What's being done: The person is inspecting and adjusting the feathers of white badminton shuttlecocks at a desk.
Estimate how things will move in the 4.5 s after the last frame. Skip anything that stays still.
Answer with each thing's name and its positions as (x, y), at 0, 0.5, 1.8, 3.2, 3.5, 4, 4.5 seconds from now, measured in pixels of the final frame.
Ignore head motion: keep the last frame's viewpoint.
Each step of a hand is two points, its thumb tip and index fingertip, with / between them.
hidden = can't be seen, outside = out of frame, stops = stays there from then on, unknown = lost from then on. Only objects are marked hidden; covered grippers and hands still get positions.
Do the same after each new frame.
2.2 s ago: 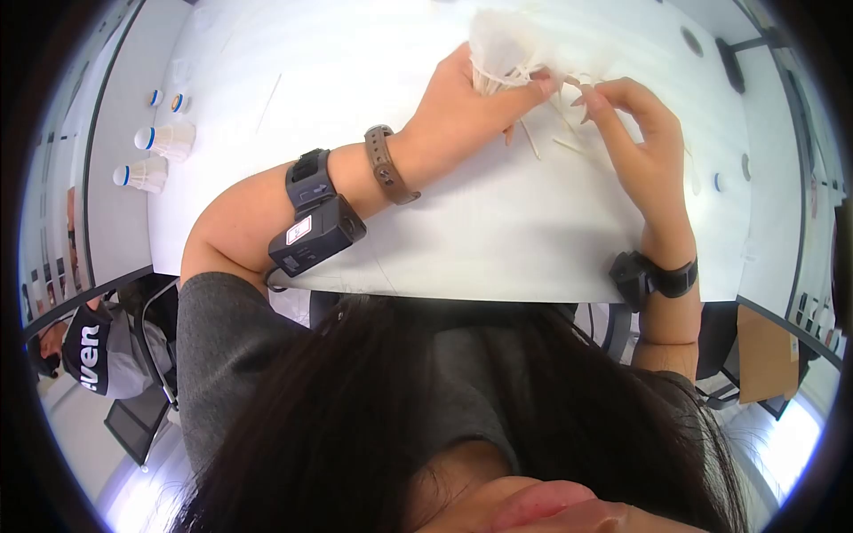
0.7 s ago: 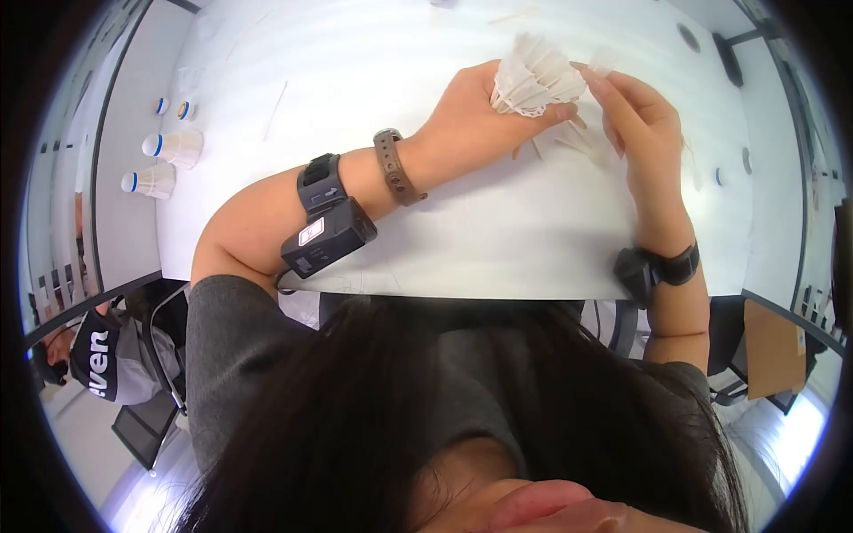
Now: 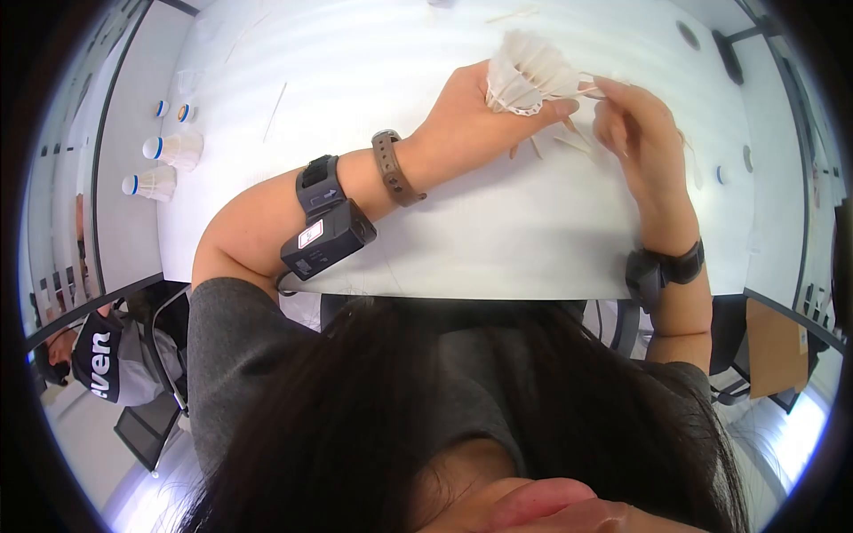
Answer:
white feather shuttlecock: (528, 77) (535, 90) (538, 109) (548, 136) (550, 124) (544, 107) (545, 103)
single white feather: (600, 87) (608, 102) (610, 122) (580, 131) (580, 123) (570, 92) (572, 87)
left hand: (571, 112)/(553, 109) (571, 124)/(557, 103) (536, 112)/(550, 67) (547, 149)/(587, 100) (549, 139)/(567, 91) (546, 126)/(561, 84) (547, 126)/(554, 84)
right hand: (619, 85)/(594, 93) (603, 88)/(591, 93) (594, 116)/(596, 108) (562, 132)/(568, 138) (561, 132)/(576, 137) (591, 108)/(592, 112) (593, 106)/(588, 103)

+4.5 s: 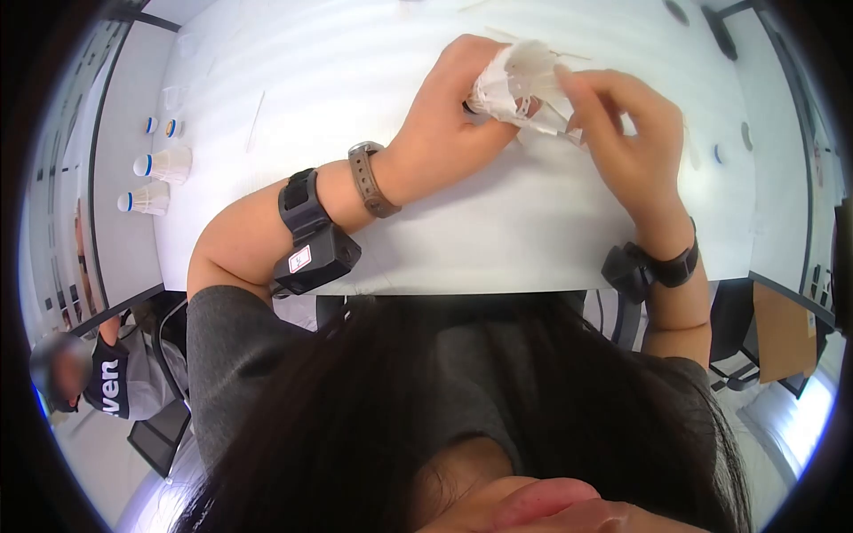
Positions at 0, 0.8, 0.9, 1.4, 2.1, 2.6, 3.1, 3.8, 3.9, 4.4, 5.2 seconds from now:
white feather shuttlecock: (520, 88) (452, 31) (451, 30) (453, 29) (459, 31) (472, 40) (489, 60) (483, 55) (473, 51) (472, 47) (483, 52)
single white feather: hidden hidden hidden (527, 70) (531, 71) (536, 83) (543, 104) (544, 112) (549, 113) (606, 42) (573, 128)
left hand: (523, 112)/(528, 68) (491, 50)/(487, 37) (492, 49)/(488, 37) (496, 49)/(488, 40) (499, 55)/(473, 26) (526, 62)/(515, 53) (540, 87)/(524, 71) (538, 81)/(525, 71) (531, 73)/(519, 65) (532, 70)/(514, 64) (539, 77)/(521, 73)
right hand: (567, 87)/(563, 84) (515, 175)/(536, 123) (519, 171)/(532, 116) (561, 108)/(566, 94) (550, 113)/(550, 83) (560, 90)/(540, 78) (551, 114)/(548, 95) (545, 119)/(537, 125) (550, 115)/(542, 121) (607, 49)/(603, 61) (584, 132)/(596, 119)

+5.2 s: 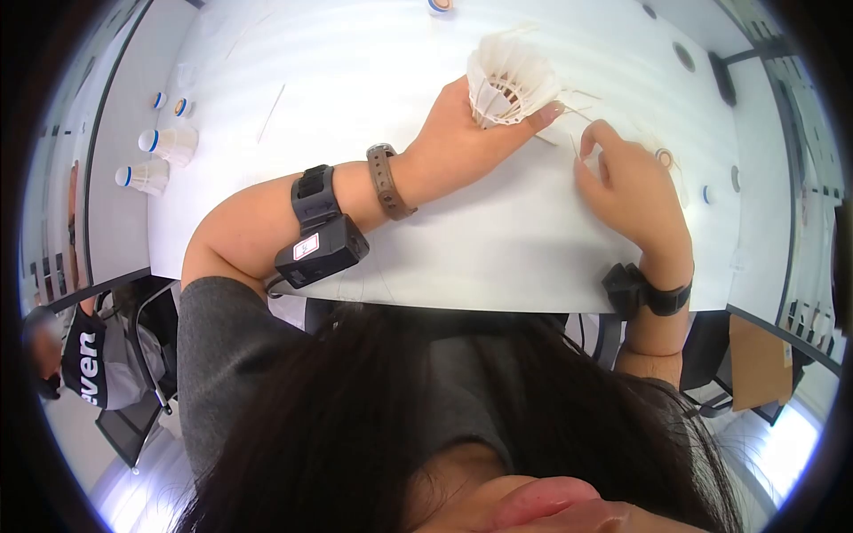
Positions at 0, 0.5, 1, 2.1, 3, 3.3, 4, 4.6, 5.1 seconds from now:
white feather shuttlecock: (510, 83) (511, 84) (520, 90) (520, 94) (524, 100) (524, 99) (536, 117) (534, 121) (528, 114)
single white feather: (578, 163) (581, 167) (570, 153) (593, 117) (614, 118) (618, 121) (605, 154) (596, 150) (593, 148)
left hand: (559, 114)/(540, 107) (559, 118)/(541, 112) (562, 133)/(551, 104) (562, 129)/(547, 109) (567, 147)/(552, 122) (567, 149)/(555, 113) (559, 164)/(552, 102) (560, 163)/(549, 102) (551, 149)/(539, 88)
right hand: (587, 166)/(599, 155) (587, 177)/(602, 181) (559, 156)/(583, 184) (589, 121)/(579, 152) (619, 107)/(597, 125) (628, 112)/(604, 121) (603, 149)/(604, 144) (584, 151)/(589, 135) (581, 153)/(583, 124)

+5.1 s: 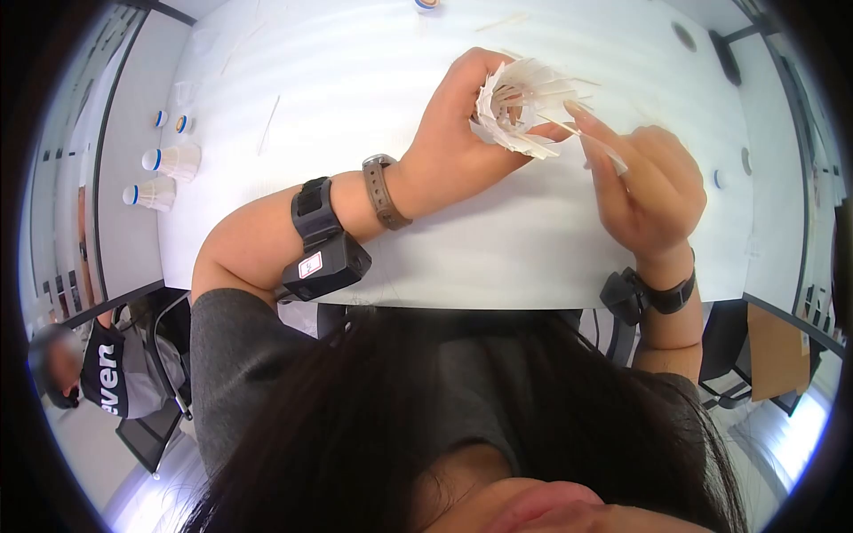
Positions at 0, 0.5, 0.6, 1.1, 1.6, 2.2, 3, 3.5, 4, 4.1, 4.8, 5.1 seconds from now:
white feather shuttlecock: (521, 107) (523, 106) (523, 108) (530, 119) (529, 126) (533, 133) (538, 132) (536, 135) (533, 144) (532, 141) (553, 139) (551, 136)
single white feather: (588, 139) (588, 138) (589, 138) (588, 136) (580, 133) (570, 148) (567, 142) (564, 137) (560, 138) (560, 133) (583, 129) hidden
left hand: (548, 141)/(531, 79) (549, 137)/(527, 82) (551, 137)/(530, 83) (550, 144)/(536, 91) (544, 145)/(534, 94) (557, 170)/(551, 124) (554, 170)/(556, 115) (544, 162)/(548, 119) (544, 155)/(538, 117) (546, 154)/(540, 115) (554, 195)/(562, 114) (563, 201)/(567, 117)
right hand: (578, 144)/(576, 114) (592, 139)/(588, 135) (593, 136)/(589, 132) (587, 134)/(595, 151) (578, 137)/(585, 160) (569, 154)/(577, 176) (561, 148)/(589, 179) (557, 147)/(582, 175) (550, 148)/(588, 182) (550, 143)/(584, 175) (591, 120)/(595, 130) (589, 128)/(592, 134)

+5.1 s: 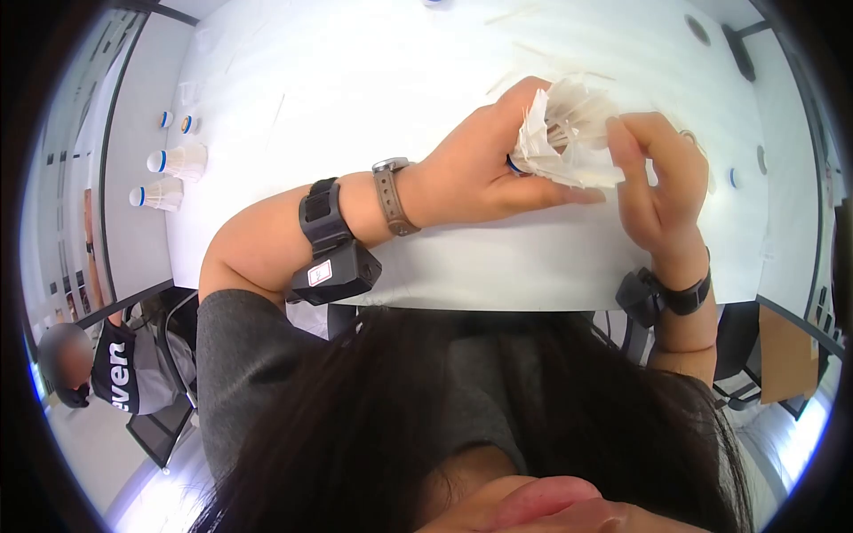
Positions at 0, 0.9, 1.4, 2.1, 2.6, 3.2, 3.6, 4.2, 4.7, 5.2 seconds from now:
white feather shuttlecock: (565, 133) (563, 134) (566, 143) (564, 133) (569, 138) (570, 151) (572, 146) (574, 145) (575, 145) (534, 345)
left hand: (578, 203)/(582, 113) (574, 205)/(572, 111) (574, 211)/(582, 113) (578, 195)/(579, 109) (568, 200)/(586, 113) (585, 217)/(586, 134) (571, 212)/(588, 127) (585, 203)/(584, 116) (581, 196)/(576, 119) (557, 283)/(558, 295)
right hand: (606, 126)/(609, 132) (594, 143)/(607, 137) (601, 136)/(618, 127) (609, 144)/(614, 132) (596, 133)/(611, 125) (605, 125)/(610, 120) (612, 127)/(616, 132) (621, 130)/(624, 135) (623, 128)/(627, 133) (694, 105)/(669, 118)

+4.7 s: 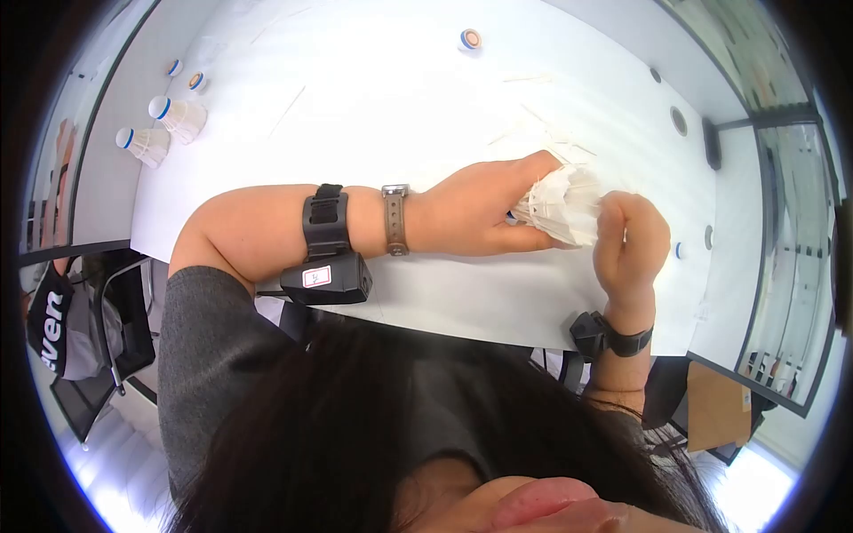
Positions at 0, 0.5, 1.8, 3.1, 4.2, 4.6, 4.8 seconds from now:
white feather shuttlecock: (560, 205) (499, 364) (527, 325) (542, 288) (549, 153) (535, 120) (532, 117)
single white feather: hidden hidden hidden (560, 160) (577, 175) (587, 149) (577, 162)
left hand: (557, 247)/(565, 184) (526, 314)/(526, 324) (506, 318)/(540, 296) (518, 293)/(541, 266) (566, 216)/(566, 152) (569, 172)/(551, 155) (568, 165)/(556, 147)
right hand: (601, 199)/(603, 203) (661, 190)/(638, 197) (563, 170)/(565, 151) (566, 188)/(576, 171) (593, 179)/(586, 163) (605, 172)/(628, 135) (595, 177)/(613, 138)

